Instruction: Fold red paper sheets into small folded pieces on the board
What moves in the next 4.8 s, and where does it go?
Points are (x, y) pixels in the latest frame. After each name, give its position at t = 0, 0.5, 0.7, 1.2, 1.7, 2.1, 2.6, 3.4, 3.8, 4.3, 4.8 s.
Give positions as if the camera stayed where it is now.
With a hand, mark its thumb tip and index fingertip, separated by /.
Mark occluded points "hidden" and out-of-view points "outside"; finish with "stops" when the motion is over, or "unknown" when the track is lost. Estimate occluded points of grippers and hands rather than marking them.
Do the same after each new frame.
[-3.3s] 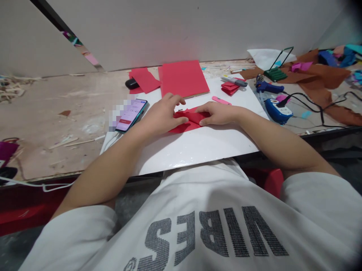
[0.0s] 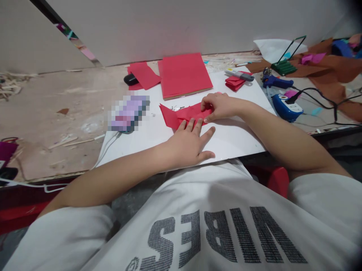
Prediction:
partly folded red paper sheet: (187, 115) (187, 115) (187, 113) (196, 110) (200, 91) (197, 115) (196, 110) stops
left hand: (215, 153)/(212, 127) (214, 157)/(211, 126) (207, 147)/(202, 123) (194, 118)/(190, 114) (192, 106)/(185, 82) (181, 125)/(190, 124) (197, 128)/(202, 127) (193, 119)/(191, 116) (197, 122)/(193, 112) (194, 120)/(195, 105) (196, 117)/(191, 104)
right hand: (204, 121)/(203, 112) (209, 106)/(210, 103) (207, 98)/(208, 100) (201, 116)/(201, 85) (201, 113)/(190, 105) (208, 132)/(206, 121) (210, 129)/(213, 124) (205, 123)/(212, 122) (205, 123)/(213, 121) (204, 123)/(212, 121) (205, 116)/(211, 115)

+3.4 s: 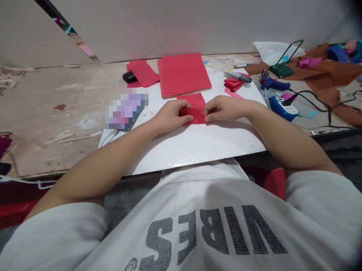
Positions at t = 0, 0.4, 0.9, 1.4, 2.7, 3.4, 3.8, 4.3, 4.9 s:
left hand: (191, 118)/(189, 115) (195, 122)/(191, 112) (192, 120)/(193, 104) (194, 116)/(189, 103) (198, 118)/(189, 107) (200, 124)/(195, 105) (200, 126)/(195, 107) (205, 127)/(202, 109) (197, 124)/(203, 110)
right hand: (203, 123)/(209, 122) (202, 122)/(210, 121) (202, 123)/(210, 121) (203, 115)/(209, 115) (201, 121)/(211, 118) (204, 125)/(211, 122) (206, 131)/(212, 123) stops

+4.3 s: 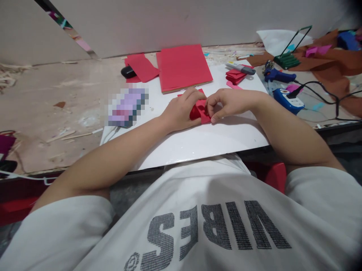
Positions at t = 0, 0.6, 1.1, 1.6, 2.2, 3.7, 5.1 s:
left hand: (206, 122)/(203, 103) (198, 119)/(204, 104) (197, 113)/(198, 102) (198, 114)/(197, 112) (195, 115)/(194, 110) (199, 114)/(189, 106) (192, 142)/(197, 124)
right hand: (208, 126)/(212, 119) (208, 125)/(210, 118) (204, 123)/(212, 117) (204, 122)/(209, 116) stops

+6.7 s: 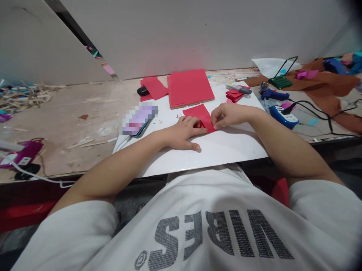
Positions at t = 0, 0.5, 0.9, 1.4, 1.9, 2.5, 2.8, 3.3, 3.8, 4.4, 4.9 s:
left hand: (204, 153)/(208, 135) (204, 154)/(208, 135) (200, 145)/(204, 134) (196, 131)/(202, 135) unknown
right hand: (214, 129)/(217, 128) (214, 131)/(217, 128) (212, 131)/(217, 128) (212, 131)/(216, 128) (210, 132)/(217, 128) (211, 131)/(215, 127) (210, 132)/(215, 127) (208, 127)/(213, 123) (202, 112)/(207, 113) (208, 127)/(203, 123) (206, 112)/(202, 113)

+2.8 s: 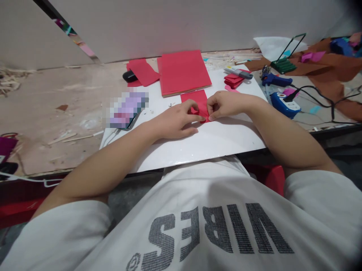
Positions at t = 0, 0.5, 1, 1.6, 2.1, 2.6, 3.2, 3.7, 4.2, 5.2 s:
partly folded red paper sheet: (199, 105) (198, 105) (198, 106) (197, 105) (196, 104) (196, 105) (195, 107) (194, 107) (199, 97) (193, 107)
left hand: (195, 129)/(203, 122) (195, 131)/(205, 123) (195, 129)/(201, 118) (193, 113)/(192, 115) (192, 105)/(194, 102) (191, 102)/(193, 105) (192, 101)/(191, 104) (205, 112)/(197, 99) (203, 106)/(191, 88) (203, 103)/(192, 102)
right hand: (207, 123)/(213, 117) (204, 117)/(210, 112) (198, 101)/(203, 101) (205, 117)/(200, 113) (202, 100)/(198, 101) (200, 99)/(197, 101) (200, 98)/(198, 99) (202, 97)/(197, 99) (208, 79)/(207, 81) (200, 79)/(207, 92)

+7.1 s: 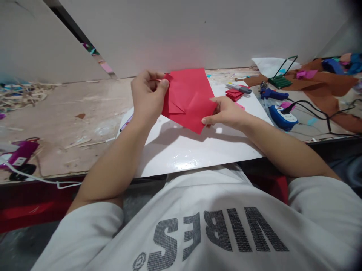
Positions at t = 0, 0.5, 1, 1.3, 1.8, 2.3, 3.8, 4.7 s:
partly folded red paper sheet: (188, 105) (192, 95) (202, 83) (204, 88) (201, 94) (197, 97) (202, 103) (205, 121)
left hand: (173, 75)/(159, 78) (174, 92)/(168, 94) unknown
right hand: (198, 124)/(201, 112) (208, 91)/(210, 87) (215, 80)/(218, 80) (217, 84)/(222, 61) (212, 99)/(206, 81) (205, 107)/(203, 86) (209, 95)/(217, 97) (209, 123)/(205, 106)

